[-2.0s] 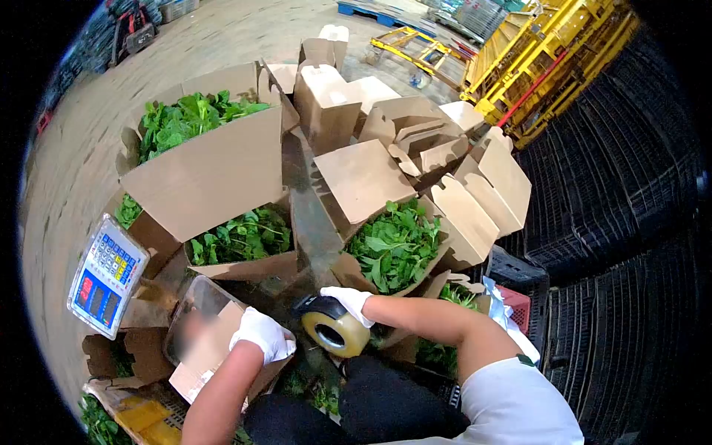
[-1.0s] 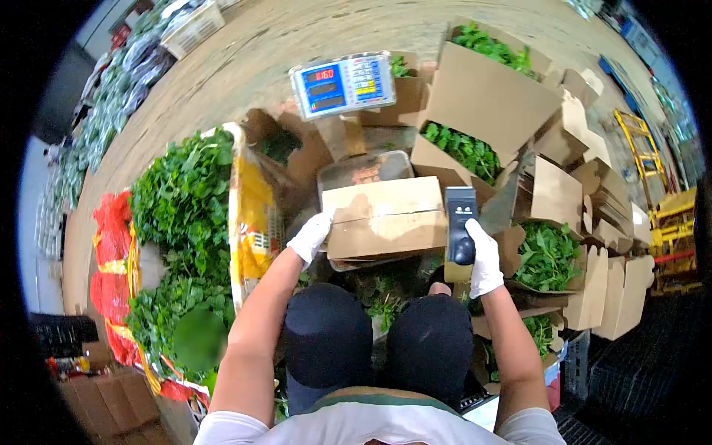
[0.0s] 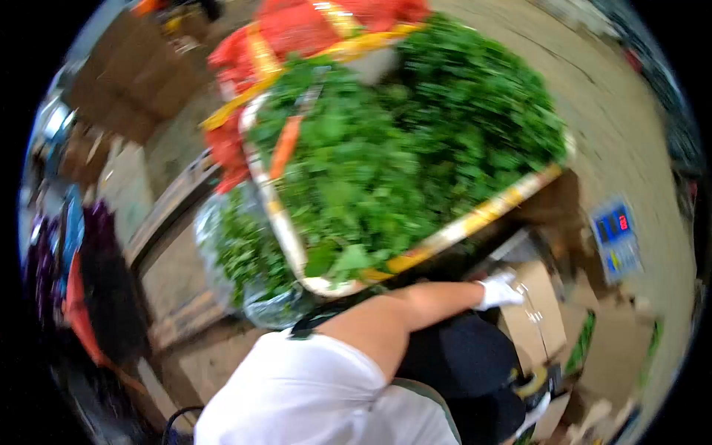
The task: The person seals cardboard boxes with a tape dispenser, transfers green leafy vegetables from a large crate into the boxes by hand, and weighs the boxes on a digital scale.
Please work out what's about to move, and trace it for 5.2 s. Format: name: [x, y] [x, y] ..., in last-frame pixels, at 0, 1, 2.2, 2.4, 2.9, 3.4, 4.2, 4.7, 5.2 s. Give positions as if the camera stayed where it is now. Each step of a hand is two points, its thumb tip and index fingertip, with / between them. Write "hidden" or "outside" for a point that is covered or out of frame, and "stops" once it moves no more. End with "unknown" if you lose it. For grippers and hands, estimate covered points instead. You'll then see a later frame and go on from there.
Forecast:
black tape dispenser with yellowish tape roll: [536, 386] outside outside outside outside stops
small taped cardboard box: [532, 315] [518, 304] [516, 297] [515, 298] [523, 305] [529, 326] outside outside outside
left hand: [521, 302]/[511, 278] [511, 293]/[503, 284] [501, 285]/[488, 272] [505, 285]/[494, 269] [523, 301]/[498, 284] [525, 298]/[515, 288] outside outside outside/[333, 439]
right hand: [533, 398]/[543, 392] outside outside outside outside [535, 374]/[533, 372] outside outside outside

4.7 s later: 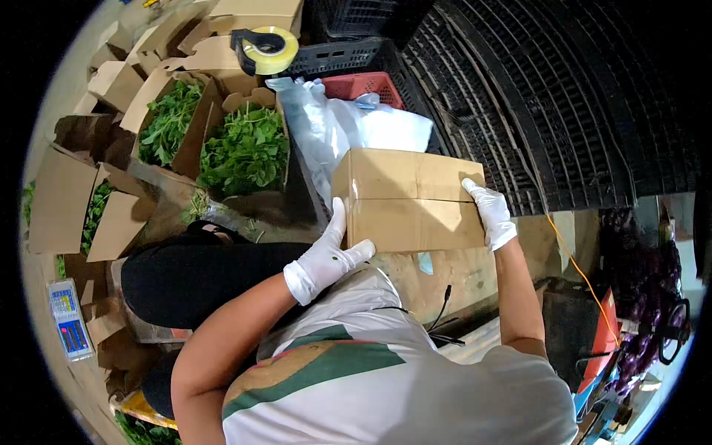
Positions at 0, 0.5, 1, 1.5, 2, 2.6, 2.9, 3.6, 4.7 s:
small taped cardboard box: [409, 201] [387, 193] [371, 190] [371, 190] [371, 190] [371, 190] [371, 190] hidden hidden
small cardboard box of leafy greens: [245, 150] [245, 150] [245, 150] [247, 151] [199, 159] [79, 265] [101, 301] [115, 323] [127, 312]
white translucent plastic bags: [345, 128] [345, 128] [335, 122] [338, 145] [338, 145] [338, 145] [338, 145] [338, 145] hidden
left hand: [372, 246]/[339, 203] [369, 241]/[361, 230] [194, 162]/[192, 164] [217, 199]/[217, 202] [147, 216]/[152, 225] [61, 309]/[63, 306] [92, 340]/[96, 339] [122, 324]/[89, 315] [138, 321]/[106, 311]
right hand: [464, 182]/[465, 188] [427, 163]/[426, 166] [360, 125]/[364, 121] [283, 166]/[290, 168] [250, 144]/[246, 133] [66, 241]/[75, 244] [106, 308]/[112, 306] [113, 307]/[94, 302] [104, 285]/[114, 284]

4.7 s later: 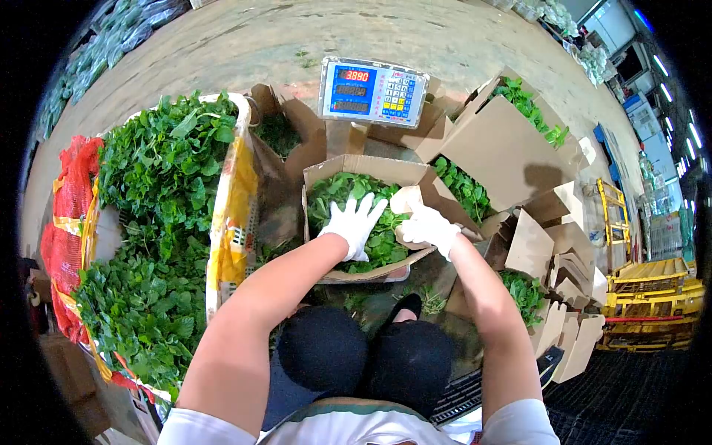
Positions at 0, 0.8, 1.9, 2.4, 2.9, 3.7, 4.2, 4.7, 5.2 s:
small cardboard box of leafy greens: [365, 218] [365, 218] [361, 216] [357, 208] [360, 208] [358, 207] [355, 209] [352, 212] [352, 225]
left hand: [364, 257]/[383, 201] [366, 287]/[367, 220] [344, 271]/[336, 259] [334, 240]/[331, 238] [330, 234]/[325, 237] [372, 266]/[386, 246] [367, 266]/[386, 229] [367, 264]/[384, 227] [371, 269]/[374, 245]
right hand: [409, 207]/[403, 218] [405, 223]/[410, 195] [359, 237]/[335, 208] [396, 225]/[397, 174] [389, 235]/[401, 195] [369, 238]/[369, 207] [362, 233]/[366, 217] [365, 172]/[355, 147] [374, 230]/[367, 209]

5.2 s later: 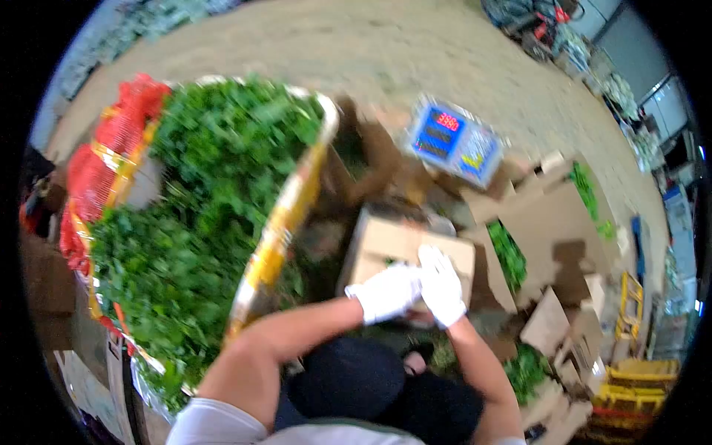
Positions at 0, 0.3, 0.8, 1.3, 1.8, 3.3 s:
small cardboard box of leafy greens: [412, 267] [417, 266] [415, 276] [429, 288] [425, 286] [406, 285]
left hand: [410, 311]/[419, 289] [423, 286]/[434, 255] [418, 284]/[423, 233] [428, 307]/[413, 255] [420, 307]/[418, 263] [404, 339]/[417, 282]
right hand: [423, 275]/[423, 253] [413, 282]/[423, 255] [443, 318]/[451, 306] [438, 295]/[468, 286] [428, 291]/[469, 283] [456, 254]/[457, 255]

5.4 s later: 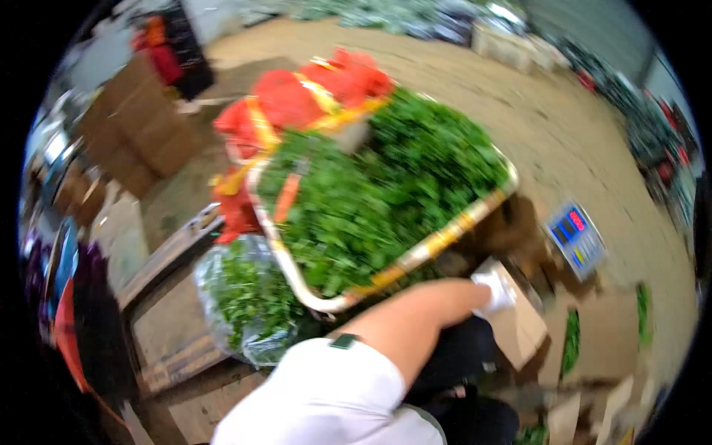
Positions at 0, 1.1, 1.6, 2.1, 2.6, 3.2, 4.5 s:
small cardboard box of leafy greens: hidden [512, 290] [512, 273] [512, 273] [512, 273] [512, 273] [497, 290]

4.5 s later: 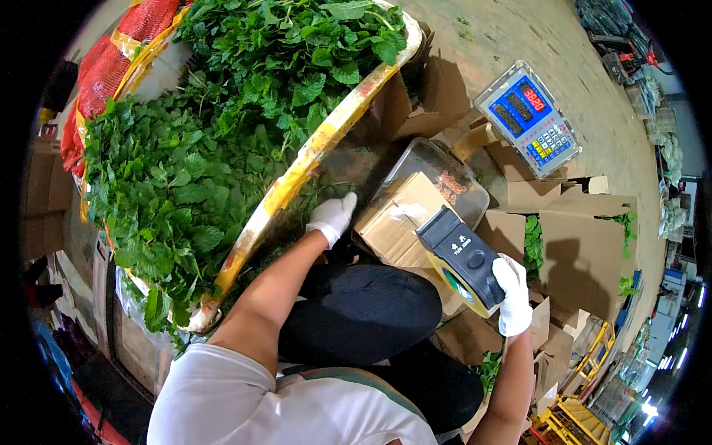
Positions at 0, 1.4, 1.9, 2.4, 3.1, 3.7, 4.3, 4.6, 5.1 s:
black tape dispenser with yellowish tape roll: [462, 261] [510, 319] [525, 340] [496, 312] [481, 297] [482, 297] [482, 300] [471, 311] [516, 412]
small cardboard box of leafy greens: [409, 234] [462, 250] [479, 256] [494, 265] [482, 266] [490, 273] [492, 274] [472, 267] [461, 274]
left hand: [352, 194]/[347, 206] [463, 212]/[462, 214] [468, 214]/[459, 215] [464, 217]/[461, 216] [433, 254]/[412, 232] [450, 275]/[441, 267] [456, 310]/[450, 291] [444, 302]/[443, 285] [520, 240]/[530, 223]
right hand: [494, 263]/[487, 267] [531, 329]/[524, 324] [541, 346]/[537, 344] [508, 310]/[508, 324] [488, 289]/[491, 304] [491, 291]/[491, 302] [491, 286]/[486, 292] [484, 313]/[466, 321] [515, 421]/[509, 419]

